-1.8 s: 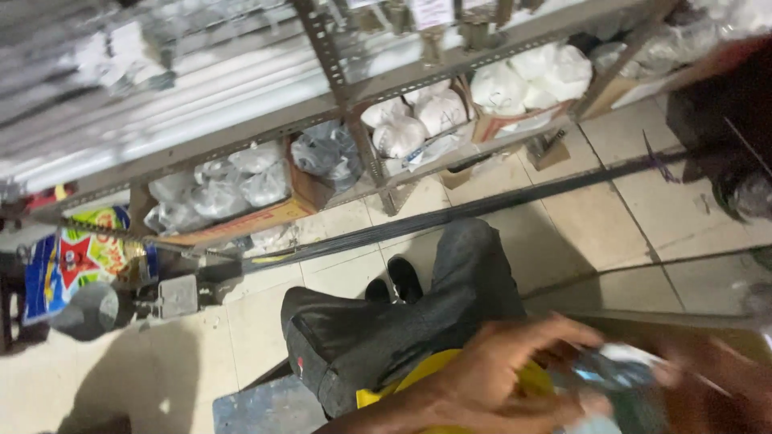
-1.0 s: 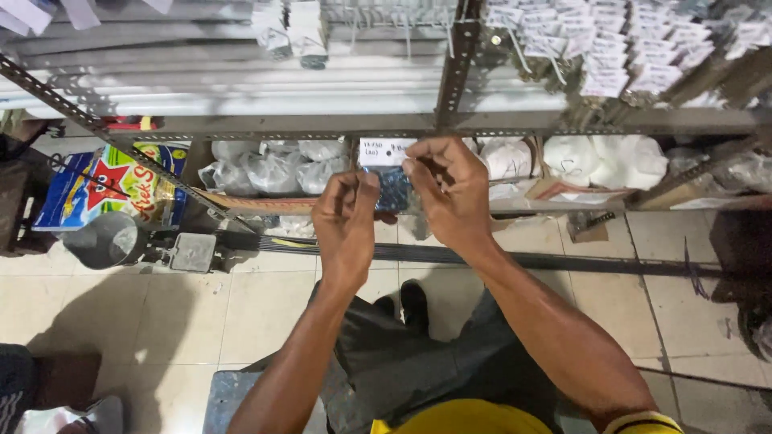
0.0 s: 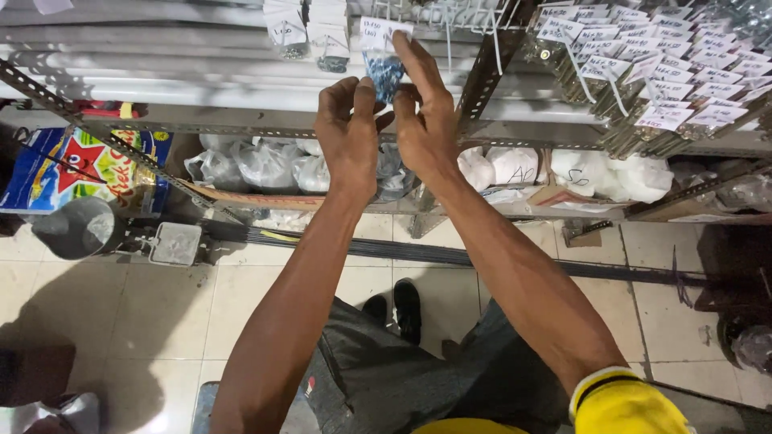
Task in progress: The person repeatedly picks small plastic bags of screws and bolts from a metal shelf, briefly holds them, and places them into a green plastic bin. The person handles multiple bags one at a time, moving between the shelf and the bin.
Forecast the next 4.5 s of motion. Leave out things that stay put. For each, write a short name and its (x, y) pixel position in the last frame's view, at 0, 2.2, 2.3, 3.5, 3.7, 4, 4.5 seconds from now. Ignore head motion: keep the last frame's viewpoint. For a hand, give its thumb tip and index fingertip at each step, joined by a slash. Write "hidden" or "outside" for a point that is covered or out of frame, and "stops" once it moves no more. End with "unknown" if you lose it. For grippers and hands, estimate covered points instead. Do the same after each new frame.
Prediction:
bag of blue screws with white label: (385, 60) (372, 29) (372, 29) (372, 29) (372, 29) hidden hidden
bag of blue screws with white label: hidden outside outside (370, 84) (376, 74) (380, 47) (365, 33)
left hand: (365, 82)/(362, 86) outside outside (354, 70)/(363, 100) (362, 63)/(356, 103) (370, 39)/(368, 82) (357, 96)/(365, 113)
right hand: (402, 95)/(397, 32) outside outside (379, 119)/(383, 71) (379, 109)/(385, 60) (388, 88)/(386, 33) (439, 193)/(434, 151)

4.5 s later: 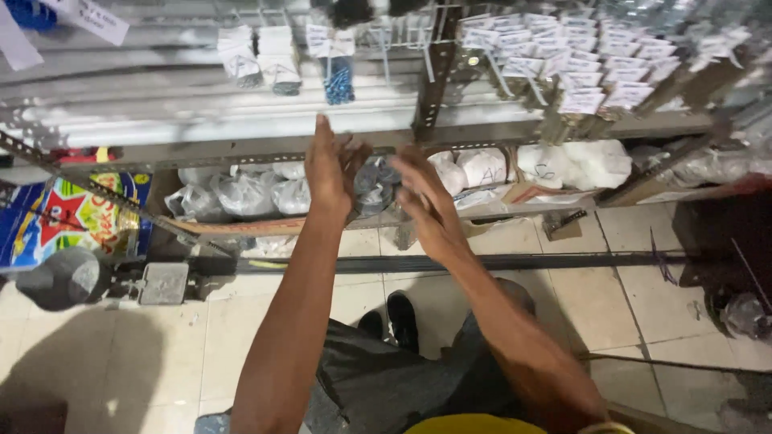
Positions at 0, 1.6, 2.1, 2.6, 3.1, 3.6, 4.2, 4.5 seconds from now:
bag of blue screws with white label: hidden hidden (521, 322) (346, 193) (305, 110) (311, 89) (309, 70) (309, 70)
left hand: (320, 116)/(333, 132) outside (517, 303)/(515, 308) (321, 203)/(317, 198) (297, 123)/(294, 94) (297, 109)/(296, 71) (298, 135)/(308, 101) (412, 227)/(425, 223)

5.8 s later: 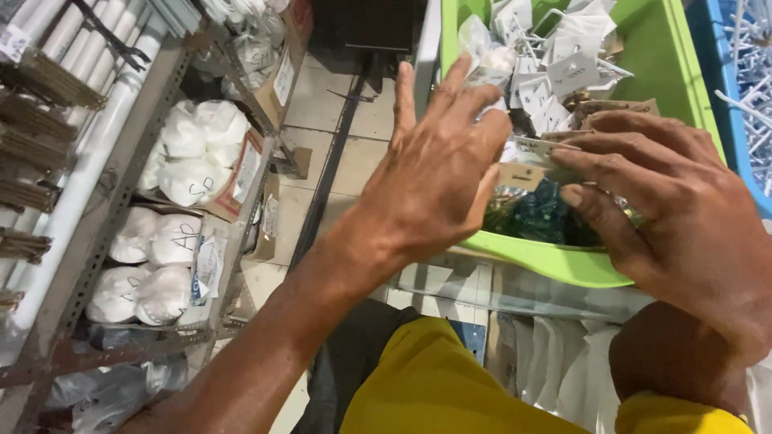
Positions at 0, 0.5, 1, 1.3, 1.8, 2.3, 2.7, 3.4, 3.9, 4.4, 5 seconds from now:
bag of blue screws with white label: (549, 183) (407, 319) outside outside outside outside outside outside stops
bag of metal screws with brown label: (511, 195) (309, 246) outside outside outside hidden hidden outside outside outside outside
left hand: (492, 166)/(496, 157) (243, 213)/(302, 175) (199, 417)/(211, 393) outside outside outside outside outside outside outside outside

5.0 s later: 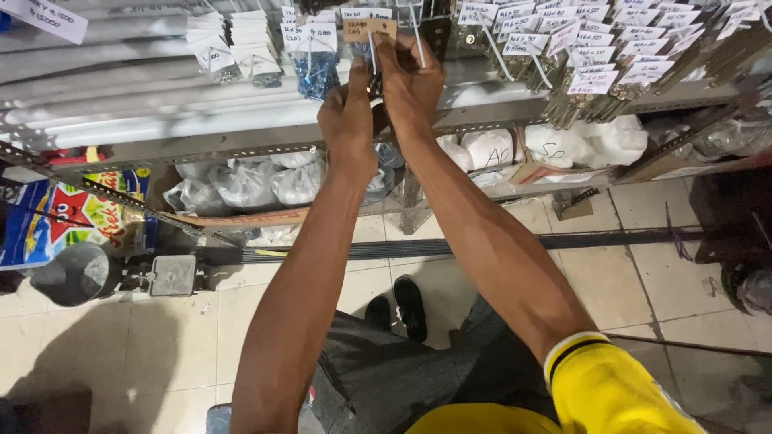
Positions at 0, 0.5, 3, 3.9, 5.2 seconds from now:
bag of metal screws with brown label: hidden hidden hidden (441, 312) (365, 66)
left hand: (359, 61)/(365, 86) (395, 189)/(390, 185) outside (415, 300)/(428, 325) (353, 87)/(354, 48)
right hand: (378, 38)/(384, 36) (415, 100)/(425, 95) outside (478, 279)/(463, 272) (391, 106)/(379, 50)

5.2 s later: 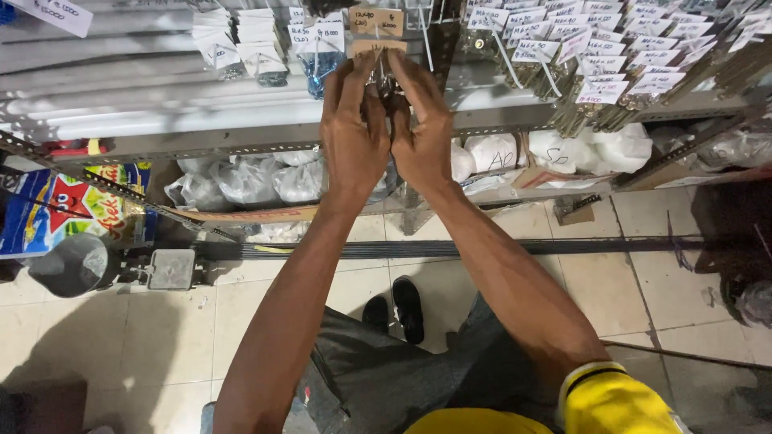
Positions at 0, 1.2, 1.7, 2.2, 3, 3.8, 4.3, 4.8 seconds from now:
bag of metal screws with brown label: hidden hidden hidden hidden outside outside outside (555, 425)
bag of metal screws with brown label: hidden hidden hidden hidden hidden hidden (613, 433) (494, 350)
left hand: (366, 93)/(370, 54) (413, 216)/(418, 197) (651, 362)/(663, 350) outside outside outside outside (525, 396)/(513, 349)
right hand: (403, 112)/(395, 57) (523, 287)/(514, 258) outside outside outside unknown

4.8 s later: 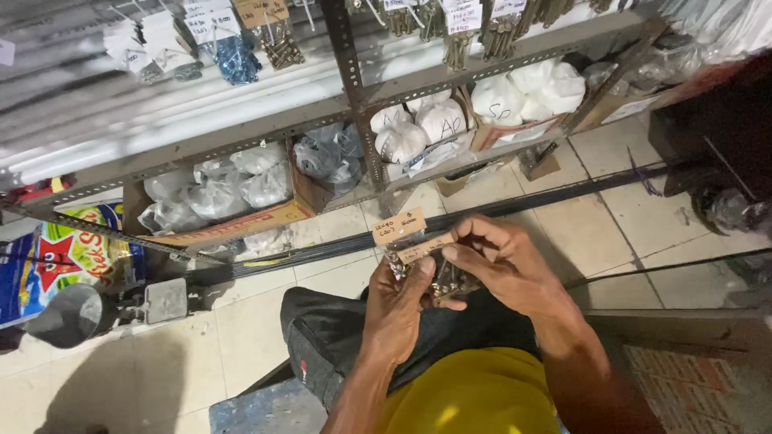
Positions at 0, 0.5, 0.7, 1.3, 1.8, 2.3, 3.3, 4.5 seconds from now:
bag of metal screws with brown label: (437, 268) (400, 228) (369, 196) (303, 48) (303, 48) (301, 43) (297, 22) hidden
bag of metal screws with brown label: (404, 241) (364, 233) (337, 226) (304, 225) (324, 239) (330, 244) (334, 229) (307, 28)
left hand: (428, 265)/(427, 242) (402, 248)/(385, 227) (365, 234)/(365, 217) (307, 230)/(337, 236) (325, 239)/(349, 244) (333, 245)/(355, 250) (309, 232)/(362, 230) (326, 267)/(354, 267)
right hand: (446, 253)/(452, 257) (407, 219)/(425, 230) (378, 183)/(391, 201) (323, 40)/(326, 50) (322, 34)/(324, 39) (320, 22)/(317, 23) (340, 208)/(341, 204) (314, 2)/(332, 27)

